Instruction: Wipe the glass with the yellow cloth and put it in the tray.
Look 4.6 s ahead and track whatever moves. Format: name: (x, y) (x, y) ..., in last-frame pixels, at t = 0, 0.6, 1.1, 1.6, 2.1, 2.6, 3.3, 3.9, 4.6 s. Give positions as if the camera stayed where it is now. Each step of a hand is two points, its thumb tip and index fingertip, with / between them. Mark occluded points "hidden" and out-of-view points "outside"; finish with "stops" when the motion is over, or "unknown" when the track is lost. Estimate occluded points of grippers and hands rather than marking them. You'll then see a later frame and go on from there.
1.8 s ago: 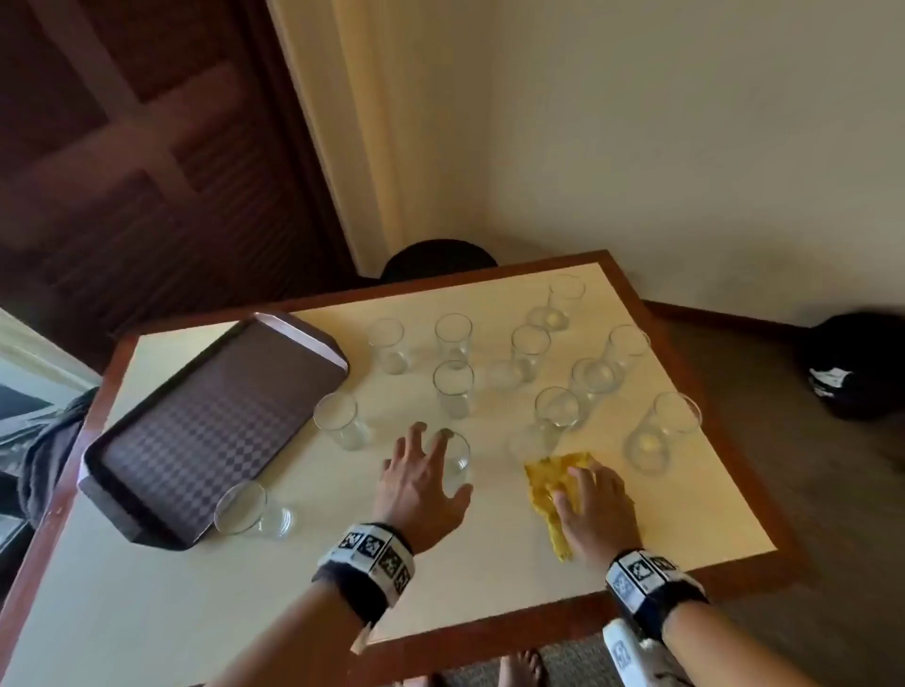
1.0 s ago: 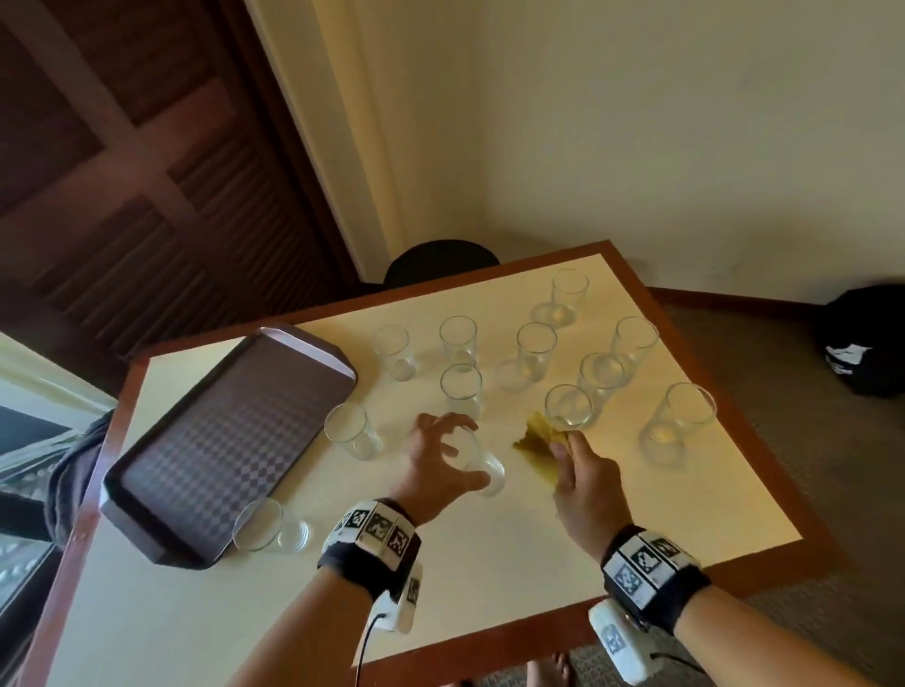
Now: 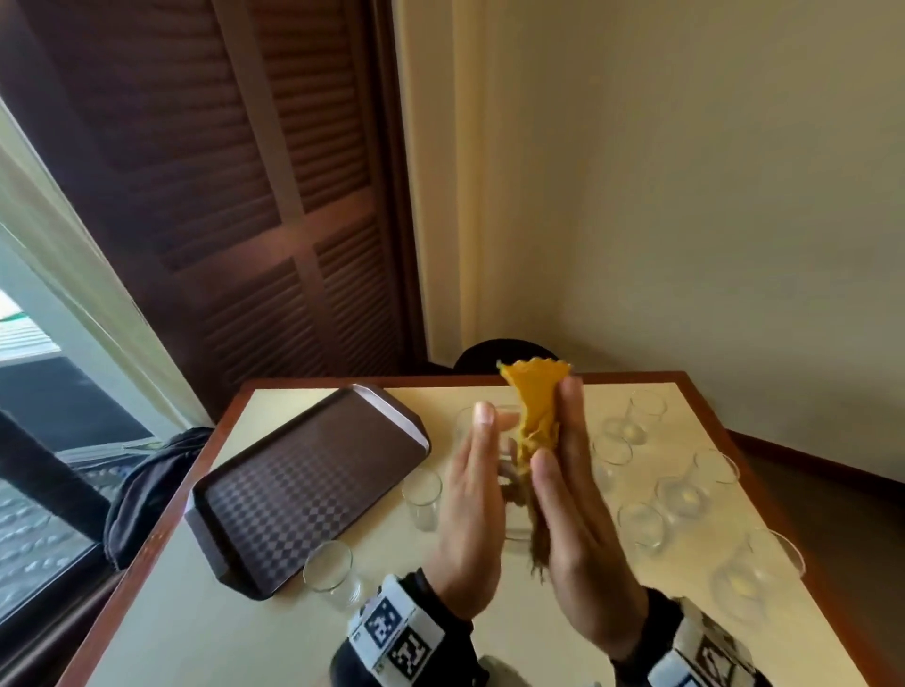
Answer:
yellow cloth: (536, 411) (548, 400) (565, 377) (539, 370) (515, 358) (513, 333) (489, 369) (548, 391) (517, 455)
clear drinking glass: (512, 475) (521, 464) (532, 449) (505, 381) (483, 363) (503, 420) (511, 413) (518, 406) (428, 358)
left hand: (480, 405)/(532, 426) (525, 404)/(529, 413) (505, 388)/(545, 393) (507, 350)/(507, 346) (470, 325)/(492, 328) (463, 366)/(535, 354) (503, 387)/(529, 382) (575, 414)/(514, 345) (483, 351)/(417, 320)
right hand: (544, 464)/(573, 385) (562, 422)/(562, 364) (566, 414)/(562, 353) (527, 411)/(544, 333) (509, 402)/(541, 319) (525, 380)/(545, 304) (496, 443)/(465, 374) (550, 386)/(495, 385) (542, 413)/(518, 395)

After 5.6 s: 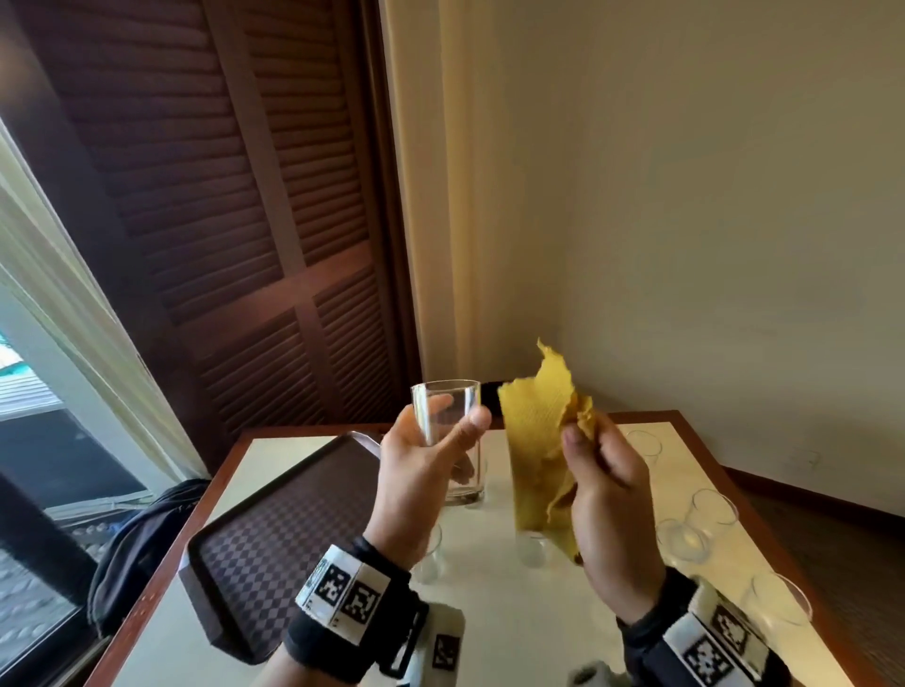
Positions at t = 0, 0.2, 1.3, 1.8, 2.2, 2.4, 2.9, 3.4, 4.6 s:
yellow cloth: (543, 446) (472, 417) (484, 335) (512, 362) (538, 413) (527, 421) (522, 493) (479, 404) (508, 393)
clear drinking glass: (451, 439) (473, 456) (486, 411) (483, 430) (463, 379) (435, 351) (493, 424) (454, 404) (504, 479)
left hand: (480, 400)/(462, 401) (462, 412)/(513, 418) (459, 350)/(493, 362) (523, 411)/(504, 367) (485, 409)/(463, 330) (482, 372)/(427, 307) (544, 463)/(488, 377) (459, 357)/(489, 397) (474, 413)/(518, 425)
right hand: (574, 424)/(550, 433) (493, 472)/(492, 401) (507, 385)/(516, 306) (533, 367)/(492, 349) (555, 376)/(525, 385) (567, 367)/(530, 362) (538, 407)/(482, 413) (513, 436)/(483, 403) (535, 438)/(531, 370)

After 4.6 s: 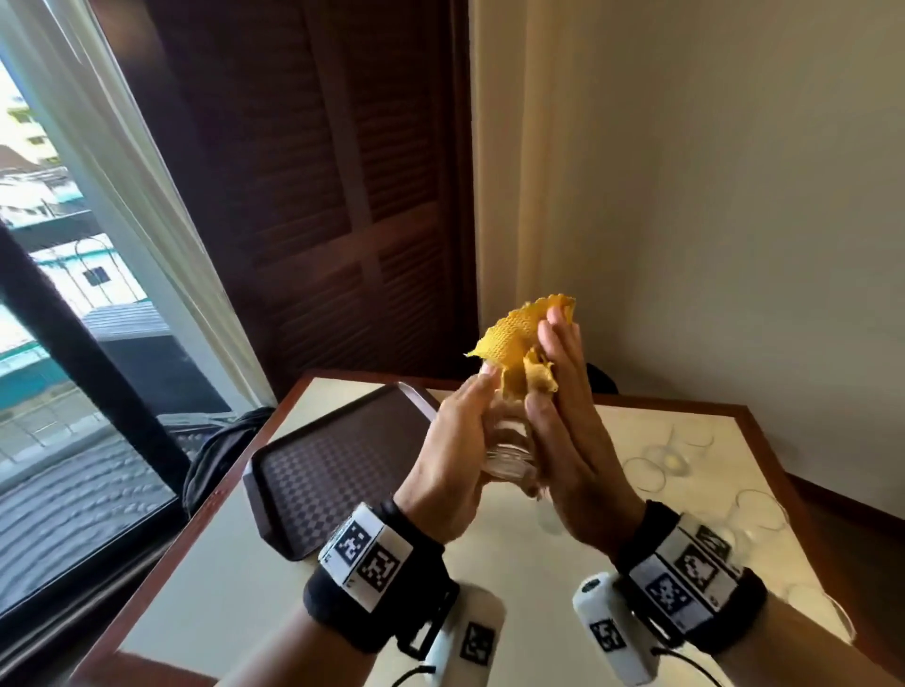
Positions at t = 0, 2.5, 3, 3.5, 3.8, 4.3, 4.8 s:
yellow cloth: (519, 347) hidden hidden hidden (386, 335) (399, 376) (396, 323)
clear drinking glass: (509, 432) hidden (436, 440) stops
clear drinking glass: (446, 488) (446, 488) (430, 457) (405, 410) (384, 368) (363, 370) (388, 372)

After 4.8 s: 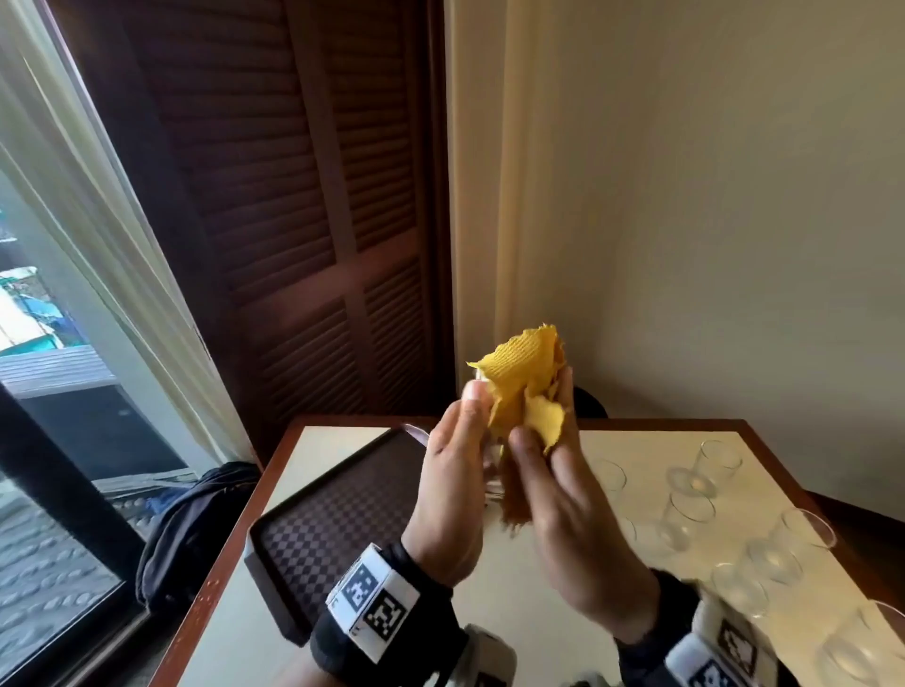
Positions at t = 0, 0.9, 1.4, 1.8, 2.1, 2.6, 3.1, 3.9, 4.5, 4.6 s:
yellow cloth: (523, 385) (533, 362) (536, 360) (526, 369) (544, 350) (521, 370) (487, 370) (539, 377) (506, 431) (530, 437)
clear drinking glass: (498, 439) (503, 424) (503, 413) (494, 404) (514, 411) (488, 384) (480, 416) (463, 434) (452, 410) (432, 409)
left hand: (474, 382)/(514, 396) (459, 370)/(500, 391) (470, 361)/(504, 368) (481, 363)/(502, 376) (491, 378)/(522, 386) (457, 350)/(493, 359) (440, 343)/(490, 371) (481, 480)/(495, 386) (481, 455)/(474, 397) (468, 424)/(446, 367)
right hand: (517, 436)/(538, 369) (538, 383)/(485, 376) (531, 396)/(493, 359) (527, 410)/(498, 368) (546, 388)/(509, 356) (510, 412)/(491, 361) (505, 424)/(508, 362) (566, 371)/(550, 371) (523, 440)/(486, 425) (544, 420)/(518, 415)

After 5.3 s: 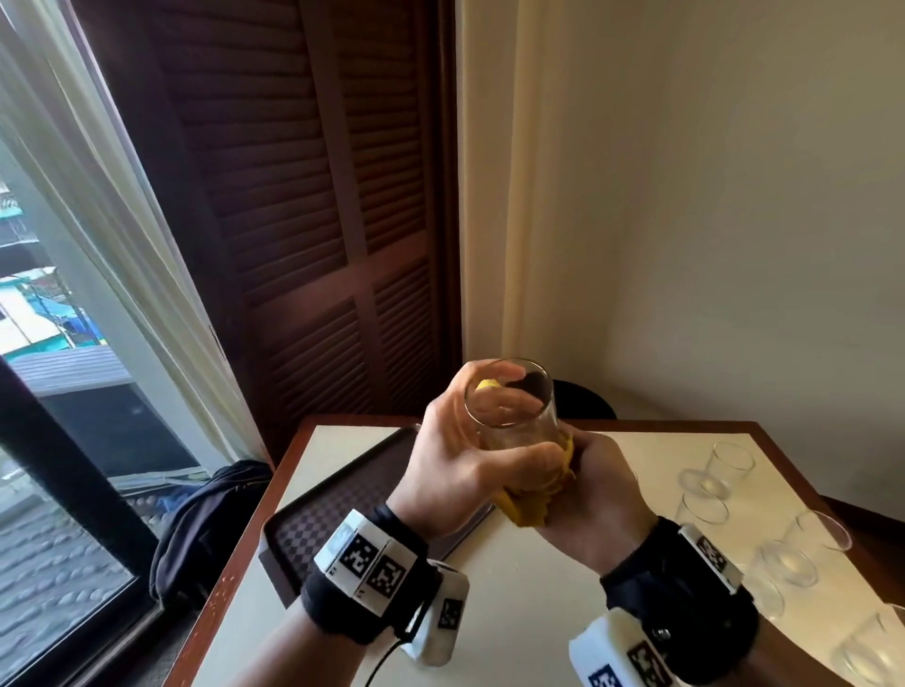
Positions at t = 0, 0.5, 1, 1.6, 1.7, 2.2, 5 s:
yellow cloth: (532, 489) (498, 391) (555, 374) (496, 371) (529, 359) (494, 353) hidden
clear drinking glass: (513, 418) (468, 408) (518, 424) (484, 399) (497, 401) (480, 402) hidden
left hand: (548, 454)/(515, 378) (475, 334)/(508, 389) (480, 364)/(529, 407) (493, 361)/(503, 372) (514, 353)/(500, 367) (455, 349)/(512, 358) unknown
right hand: (542, 415)/(491, 410) (516, 445)/(488, 424) (537, 371)/(550, 320) (495, 424)/(519, 347) (513, 368)/(542, 306) (492, 377)/(506, 312) unknown

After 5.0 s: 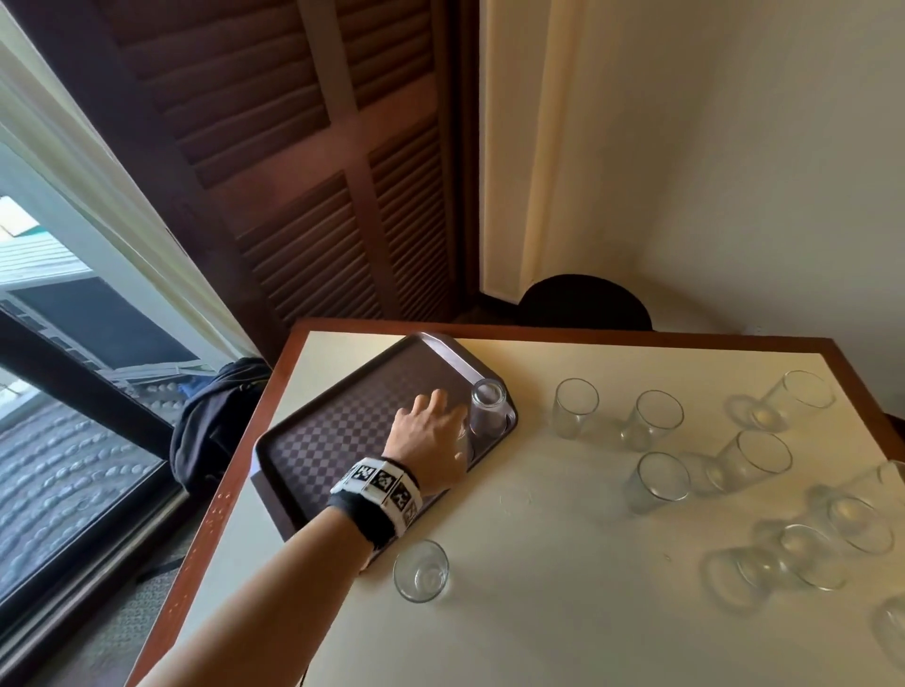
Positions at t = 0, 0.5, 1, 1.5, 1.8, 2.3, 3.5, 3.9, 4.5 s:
yellow cloth: hidden hidden hidden (547, 374) (571, 307) (463, 403) (604, 379) (569, 432) (611, 312)
clear drinking glass: (421, 572) (437, 549) (463, 512) (510, 442) (528, 446) (468, 413) (512, 404) (510, 330) (518, 397)

